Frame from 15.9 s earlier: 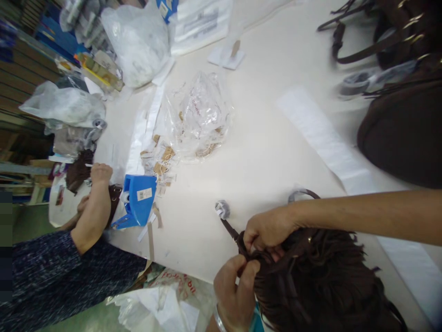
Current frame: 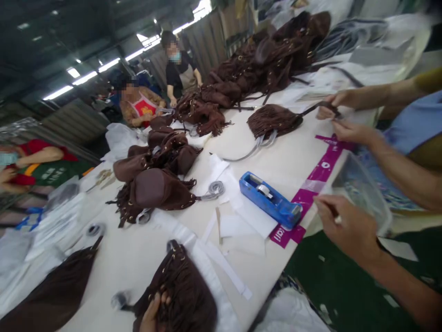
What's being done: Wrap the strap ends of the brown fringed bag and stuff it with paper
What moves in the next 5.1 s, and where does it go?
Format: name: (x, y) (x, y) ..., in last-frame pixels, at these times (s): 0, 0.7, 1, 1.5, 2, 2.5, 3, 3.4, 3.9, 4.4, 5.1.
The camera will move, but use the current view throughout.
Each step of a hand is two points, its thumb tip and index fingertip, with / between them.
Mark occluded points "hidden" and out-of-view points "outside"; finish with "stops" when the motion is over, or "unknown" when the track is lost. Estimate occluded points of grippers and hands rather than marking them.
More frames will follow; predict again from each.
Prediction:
brown fringed bag: (181, 295) (168, 320) (165, 331) outside outside outside outside outside outside outside outside
small white tissue paper sheet: (243, 243) (243, 243) (236, 241) (190, 271) (166, 318) (146, 326) (147, 324) (144, 331) (149, 327) (149, 328) outside
left hand: (161, 295)/(163, 292) (158, 304)/(159, 294) (153, 307)/(156, 297) (137, 321)/(147, 313) (125, 323)/(135, 323) (130, 327)/outside outside outside/(139, 317) (128, 327)/(140, 314) (134, 324)/(145, 310) outside/(143, 315)
right hand: (317, 211)/(316, 204) (247, 248)/(241, 233) (244, 251)/(238, 236) (182, 283)/(191, 266) (157, 326)/(165, 309) outside/(142, 329) outside/(146, 321) outside/(149, 325) (149, 311)/(159, 309) (149, 312)/(158, 306) (154, 314)/(154, 312)

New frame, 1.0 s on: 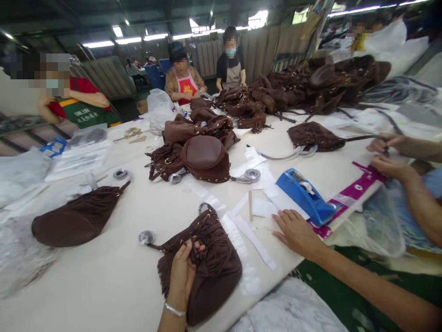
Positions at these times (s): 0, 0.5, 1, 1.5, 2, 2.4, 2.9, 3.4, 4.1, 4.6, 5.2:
brown fringed bag: (204, 265) (199, 267) (192, 269) (190, 270) (191, 268) (193, 267) (194, 265) (194, 264) (193, 268) stops
small white tissue paper sheet: (269, 219) (246, 221) (208, 253) (192, 253) (192, 253) (190, 256) (191, 256) (191, 257) (190, 259) (188, 259) (191, 261)
left hand: (195, 243)/(195, 238) (185, 247)/(192, 245) (177, 244)/(181, 249) (181, 249)/(179, 260) (171, 259)/(185, 263) (180, 249)/(186, 245) (182, 247)/(187, 244) (185, 247)/(188, 243) (186, 253)/(189, 245) (184, 251)/(191, 245) (185, 255)/(190, 251)
right hand: (279, 228)/(275, 216) (247, 224)/(246, 218) (206, 254)/(206, 247) (189, 260)/(188, 254) (192, 256)/(190, 250) (191, 255)/(193, 254) (194, 244)/(198, 247) (194, 245)/(200, 244) (197, 248)/(198, 247) (197, 254)/(198, 259) (191, 252)/(197, 250)

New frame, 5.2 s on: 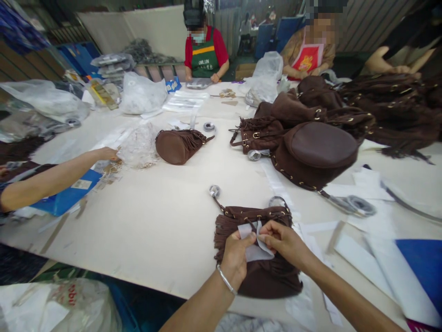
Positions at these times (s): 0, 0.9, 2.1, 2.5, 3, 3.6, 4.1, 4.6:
brown fringed bag: (257, 252) (261, 253) (267, 254) (268, 254) (272, 254) (276, 255) (275, 254) (271, 256)
small white tissue paper sheet: (255, 242) (252, 238) (260, 239) (260, 240) (263, 244) (264, 241) (262, 239) (260, 238)
left hand: (258, 234)/(257, 232) (255, 240)/(250, 235) (257, 243)/(262, 233) (257, 248)/(258, 239) (261, 244)/(266, 240) (266, 233)/(271, 234) (264, 234)/(268, 230) (269, 238)/(265, 237)
right hand: (261, 235)/(263, 237) (263, 244)/(258, 237) (259, 229)/(263, 234) (260, 229)/(264, 233) (263, 229)/(266, 232) (264, 230)/(266, 232) (263, 229)/(265, 231) (261, 228)/(263, 230)

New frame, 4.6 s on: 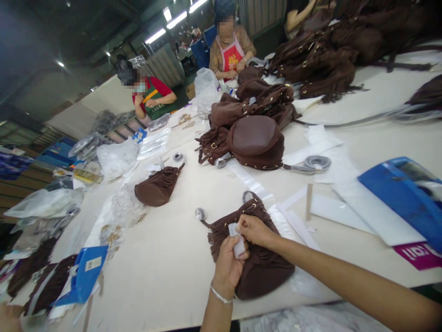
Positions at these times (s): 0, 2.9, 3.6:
brown fringed bag: (251, 251) (247, 256) (241, 255)
right hand: (239, 230)/(241, 230) (294, 251)/(294, 253) (234, 233)/(233, 237)

